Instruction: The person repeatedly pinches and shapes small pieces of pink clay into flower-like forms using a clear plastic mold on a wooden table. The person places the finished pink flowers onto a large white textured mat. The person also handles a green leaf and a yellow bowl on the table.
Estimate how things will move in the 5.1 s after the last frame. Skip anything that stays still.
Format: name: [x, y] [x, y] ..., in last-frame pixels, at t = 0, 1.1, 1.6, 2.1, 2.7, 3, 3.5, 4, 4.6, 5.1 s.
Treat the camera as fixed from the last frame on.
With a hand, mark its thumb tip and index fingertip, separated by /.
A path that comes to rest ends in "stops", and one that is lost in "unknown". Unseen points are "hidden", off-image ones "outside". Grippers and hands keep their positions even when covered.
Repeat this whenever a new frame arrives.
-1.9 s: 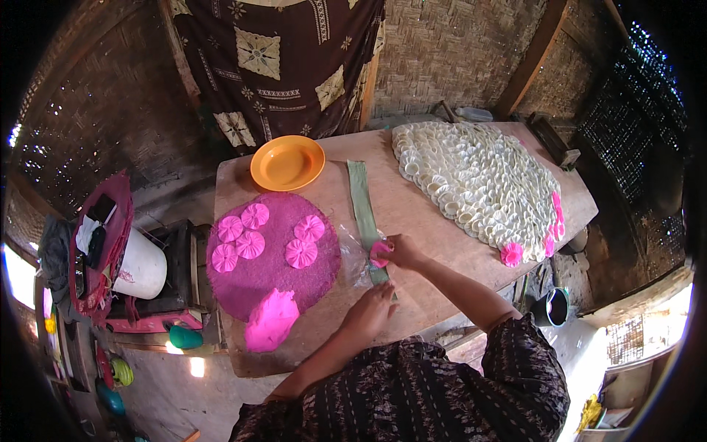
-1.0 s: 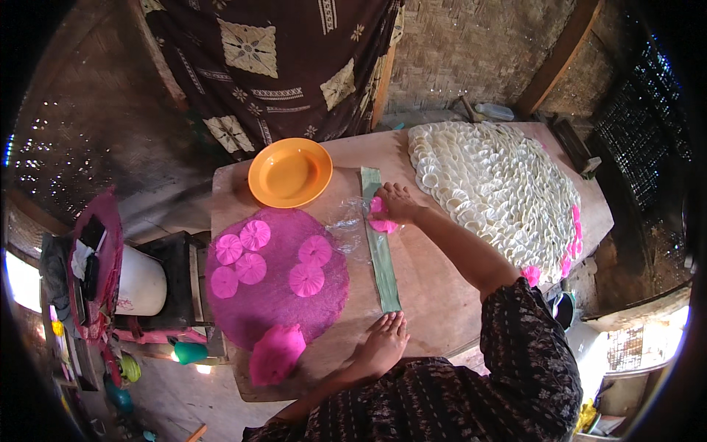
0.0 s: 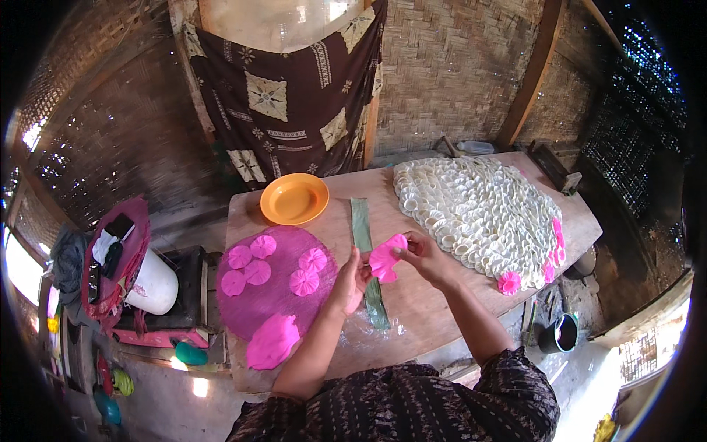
pink pleated dough flower: [256, 272] [256, 272] [256, 272] [256, 272] [256, 272] [262, 272] [281, 283] [372, 307] [458, 306] [572, 255]
left hand: [362, 253]/[374, 253] [385, 285]/[381, 270] [378, 308]/[372, 283] [303, 301]/[296, 285] [239, 300]/[251, 293] [244, 301]/[253, 293] [277, 284]/[287, 276] [375, 312]/[371, 301] [437, 294]/[433, 295] [372, 273]/[370, 258]
right hand: [395, 250]/[394, 246] [390, 283]/[385, 268] [381, 306]/[383, 292] [335, 308]/[315, 300] [286, 265]/[266, 270] [285, 268]/[269, 269] [316, 285]/[292, 282] [400, 311]/[386, 304] [465, 304]/[475, 282] [574, 250]/[582, 251]

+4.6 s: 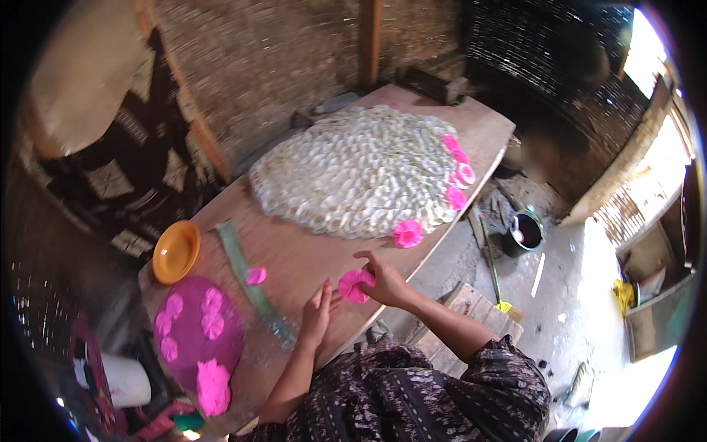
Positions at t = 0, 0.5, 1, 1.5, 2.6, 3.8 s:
small pink dough piece: [256, 276] [253, 271] [249, 266] [285, 298] hidden hidden
pink pleated dough flower: [355, 286] [484, 165] [470, 173] stops
left hand: [323, 285]/[329, 283] [269, 285]/[260, 272] [240, 269]/[234, 260] [255, 322]/[230, 309] [215, 384]/[185, 386] [185, 389]/[191, 346]
right hand: [363, 280]/[363, 252] [484, 159]/[496, 156] [472, 148]/[477, 142] [274, 273]/[265, 297] [185, 335]/[195, 353] [195, 432]/[150, 381]

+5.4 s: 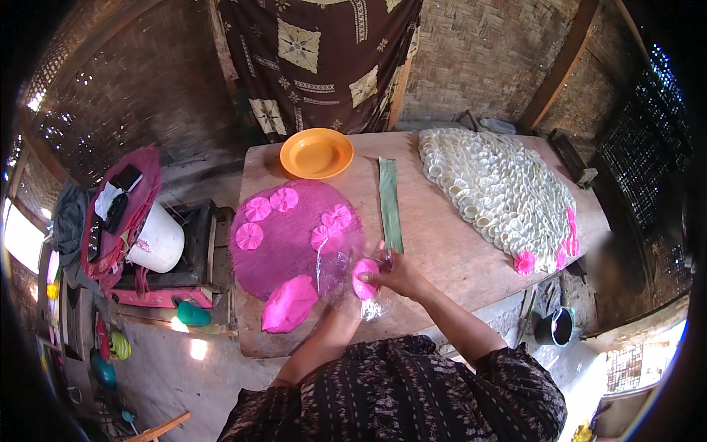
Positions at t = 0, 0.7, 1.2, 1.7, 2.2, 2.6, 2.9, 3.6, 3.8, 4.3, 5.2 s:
clear plastic sheet: [346, 276] [379, 247] [376, 222] [380, 256] [386, 301] stops
small pink dough piece: [366, 278] [395, 240] [395, 214] [394, 179] [449, 214] [396, 239] [401, 239] [410, 236] stops
left hand: [352, 247]/[378, 246] [406, 294]/[400, 274] [411, 297]/[401, 279] [405, 273]/[396, 265] [383, 245]/[375, 236] [388, 246]/[388, 244] [349, 236]/[358, 235] [371, 255]/[365, 242] [371, 260]/[363, 239] [330, 249]/[336, 239] [322, 260]/[324, 253]
right hand: [360, 273]/[368, 258] [391, 258]/[399, 226] [388, 225]/[398, 198] [383, 185]/[396, 163] [445, 207]/[448, 207] [404, 225]/[400, 226] [402, 233]/[403, 221] [377, 252]/[371, 243] [374, 261]/[374, 250] [376, 262]/[358, 258] [351, 237]/[330, 230]

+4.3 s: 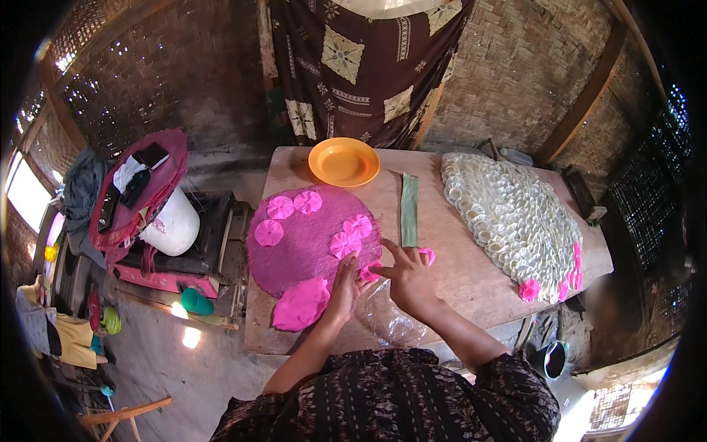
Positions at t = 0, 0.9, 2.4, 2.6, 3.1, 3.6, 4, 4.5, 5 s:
clear plastic sheet: [393, 318] [393, 318] [393, 318] [393, 318] [393, 318] [393, 318] [393, 318] [377, 283] [387, 262]
small pink dough piece: [426, 256] [426, 256] [426, 256] [426, 256] [400, 244] [373, 240] [355, 271] [392, 293] [415, 263]
pink pleated dough flower: [345, 244] [345, 245] [481, 293] [548, 273] [573, 280] [580, 276] stops
left hand: [349, 259]/[354, 251] [338, 269]/[340, 263] [476, 303]/[477, 281] [445, 279]/[447, 250] [396, 252]/[393, 235] [348, 229]/[367, 223] [331, 242]/[354, 228] [376, 261]/[401, 257] [416, 318]/[416, 296]
right hand: [393, 277]/[376, 271] [368, 251]/[348, 242] [488, 296]/[504, 267] [547, 275]/[563, 256] [581, 273]/[583, 275] [543, 241]/[546, 232] [405, 304]/[411, 288] [389, 291]/[397, 275] [411, 262]/[415, 256]

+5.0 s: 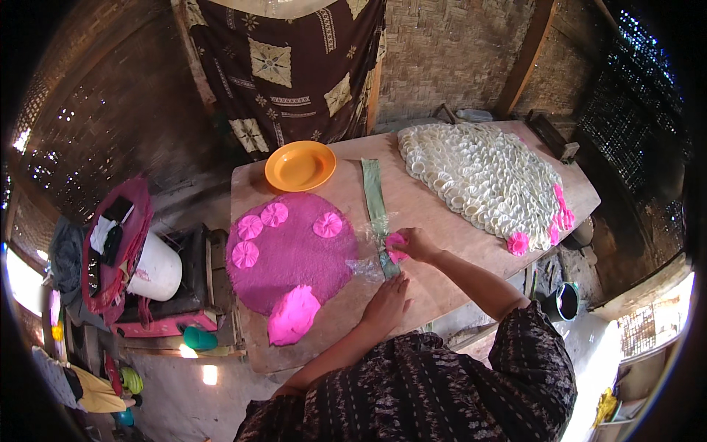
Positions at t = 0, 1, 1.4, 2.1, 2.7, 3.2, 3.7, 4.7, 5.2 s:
clear plastic sheet: [367, 252] [356, 207] [370, 220] [407, 256] [370, 299] stops
small pink dough piece: [394, 246] [381, 201] [379, 198] [418, 248] [382, 243] stops
left hand: [410, 300]/[404, 278] [413, 305]/[401, 289] [382, 250]/[363, 236] [365, 245]/[371, 240] [378, 247]/[379, 245] [338, 244]/[344, 242] [357, 260]/[353, 248] [320, 260]/[325, 251] [235, 281]/[238, 265]
right hand: [391, 246]/[393, 239] [375, 207]/[381, 187] [371, 203]/[378, 189] [419, 231]/[421, 236] [389, 230]/[388, 232] [372, 246]/[363, 249] [365, 257]/[364, 250] [360, 263]/[343, 256] [296, 234]/[274, 240]

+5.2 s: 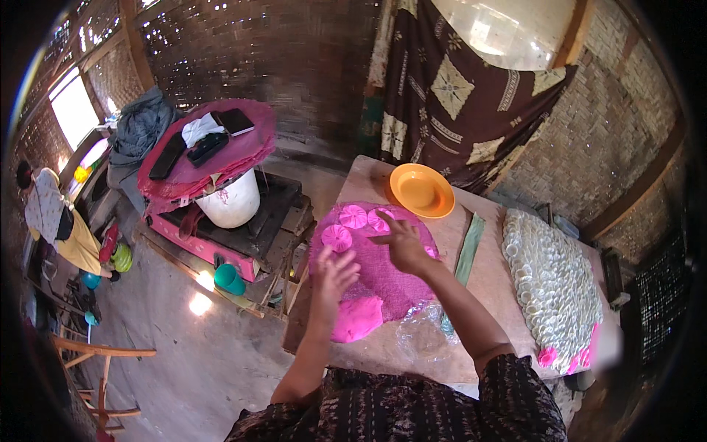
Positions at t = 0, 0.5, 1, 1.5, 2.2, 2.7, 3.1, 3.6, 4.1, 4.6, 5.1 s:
small pink dough piece: [458, 300] [458, 300] [458, 300] [458, 300] [458, 300] [441, 293] [441, 284] [484, 270] hidden hidden hidden
pink pleated dough flower: [336, 238] [336, 237] [367, 268] [459, 320] [515, 346] [599, 362] [594, 336] [596, 341] [599, 347] [599, 347] hidden
left hand: [326, 261]/[330, 246] [302, 275]/[311, 268] [357, 261]/[364, 257] [449, 324]/[455, 312] [503, 348]/[504, 338] [431, 297]/[436, 276] [433, 290]/[432, 275] [477, 265]/[474, 255] [498, 302]/[503, 302] [506, 321]/[511, 326] [454, 317]/[466, 328]
right hand: [395, 249]/[372, 243] [358, 246]/[337, 238] [397, 280]/[373, 263] [468, 336]/[464, 322] [515, 350]/[532, 332] [598, 358]/[608, 356] [593, 334]/[592, 336] [608, 310]/[612, 300] [532, 330]/[544, 299] [525, 370]/[572, 328] [442, 402]/[480, 345]

